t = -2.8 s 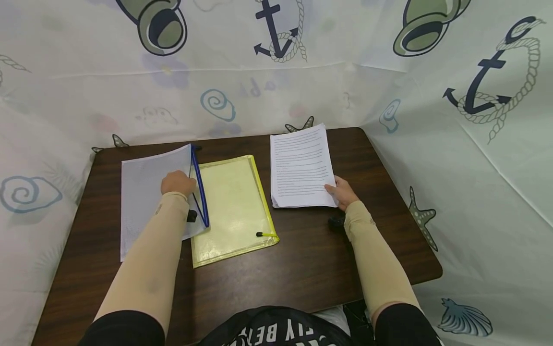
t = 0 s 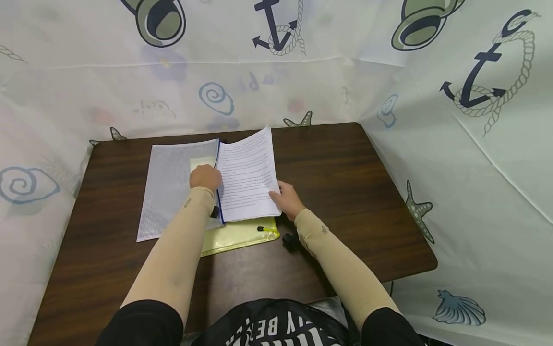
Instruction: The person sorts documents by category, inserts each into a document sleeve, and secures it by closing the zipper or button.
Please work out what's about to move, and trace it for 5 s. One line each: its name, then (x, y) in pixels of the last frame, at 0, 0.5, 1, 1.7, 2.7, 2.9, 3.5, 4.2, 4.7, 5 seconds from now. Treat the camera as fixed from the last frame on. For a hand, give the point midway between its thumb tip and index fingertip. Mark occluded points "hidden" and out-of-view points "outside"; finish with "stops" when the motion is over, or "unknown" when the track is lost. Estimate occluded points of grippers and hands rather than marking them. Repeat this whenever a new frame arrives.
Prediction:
clear mesh document sleeve with blue zipper: (181, 188) (182, 187) (183, 186) (186, 187) (187, 187) (187, 188) (187, 189) (189, 190) (194, 190) (195, 190)
stack of printed white papers: (247, 178) (241, 179) (239, 177) (234, 180) (220, 183) (220, 184) (210, 184) (204, 186) stops
left hand: (205, 178) (207, 177) (211, 180) (211, 179) (215, 183) (211, 185) (209, 186) (211, 187) (196, 189) (198, 190)
right hand: (260, 186) (255, 182) (251, 187) (244, 191) (243, 189) (245, 188) (237, 187) (233, 189) stops

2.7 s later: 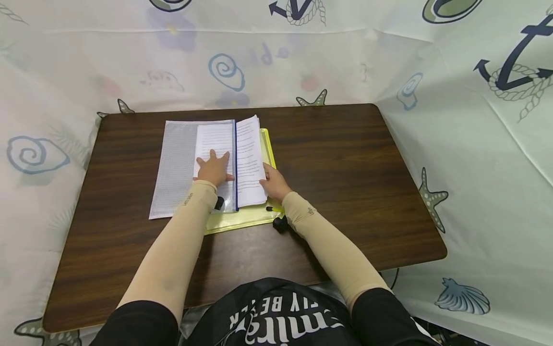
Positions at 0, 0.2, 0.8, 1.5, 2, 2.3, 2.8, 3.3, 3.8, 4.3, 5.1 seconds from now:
stack of printed white papers: (230, 163) (230, 165) (218, 165) (213, 167) (215, 167) (211, 168) stops
left hand: (225, 164) (221, 165) (219, 167) (221, 168) (206, 169) (208, 170) (209, 171) (215, 163) (227, 164) (231, 170) (232, 179)
right hand: (254, 171) (255, 170) (247, 169) (243, 171) (246, 170) (242, 170) (241, 169) (239, 167) (240, 167) (237, 167) (243, 144)

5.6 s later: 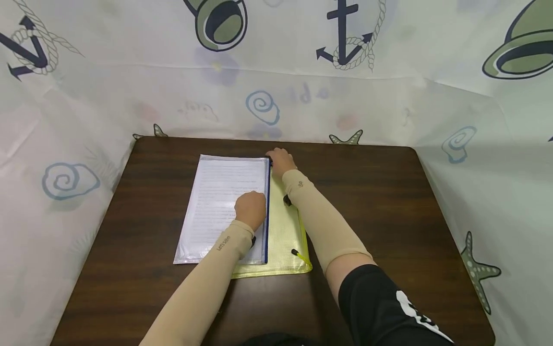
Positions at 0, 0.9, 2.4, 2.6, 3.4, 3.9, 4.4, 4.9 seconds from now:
clear mesh document sleeve with blue zipper: (228, 208) (229, 209) (235, 221) stops
left hand: (252, 210) (256, 193) (265, 166) stops
right hand: (263, 159) (267, 167) (267, 177) (266, 177) (269, 186) (270, 194) (271, 197) (271, 199)

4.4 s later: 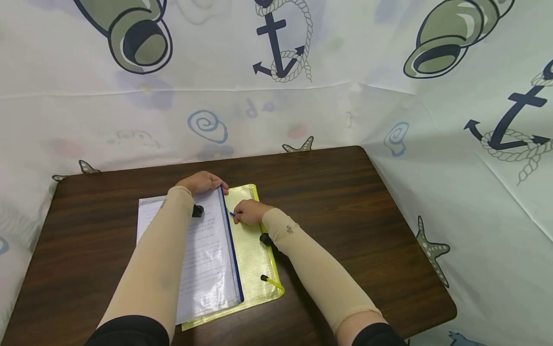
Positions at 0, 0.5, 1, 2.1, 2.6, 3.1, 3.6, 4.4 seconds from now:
right hand: (228, 218) (229, 220) (231, 227) (232, 231) (237, 244) (238, 245) (239, 253) (244, 261)

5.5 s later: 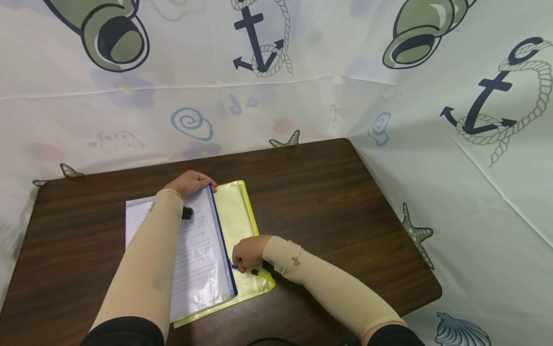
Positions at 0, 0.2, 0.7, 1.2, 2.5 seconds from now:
right hand: (238, 265) (238, 267) (240, 276) (243, 282) (240, 286)

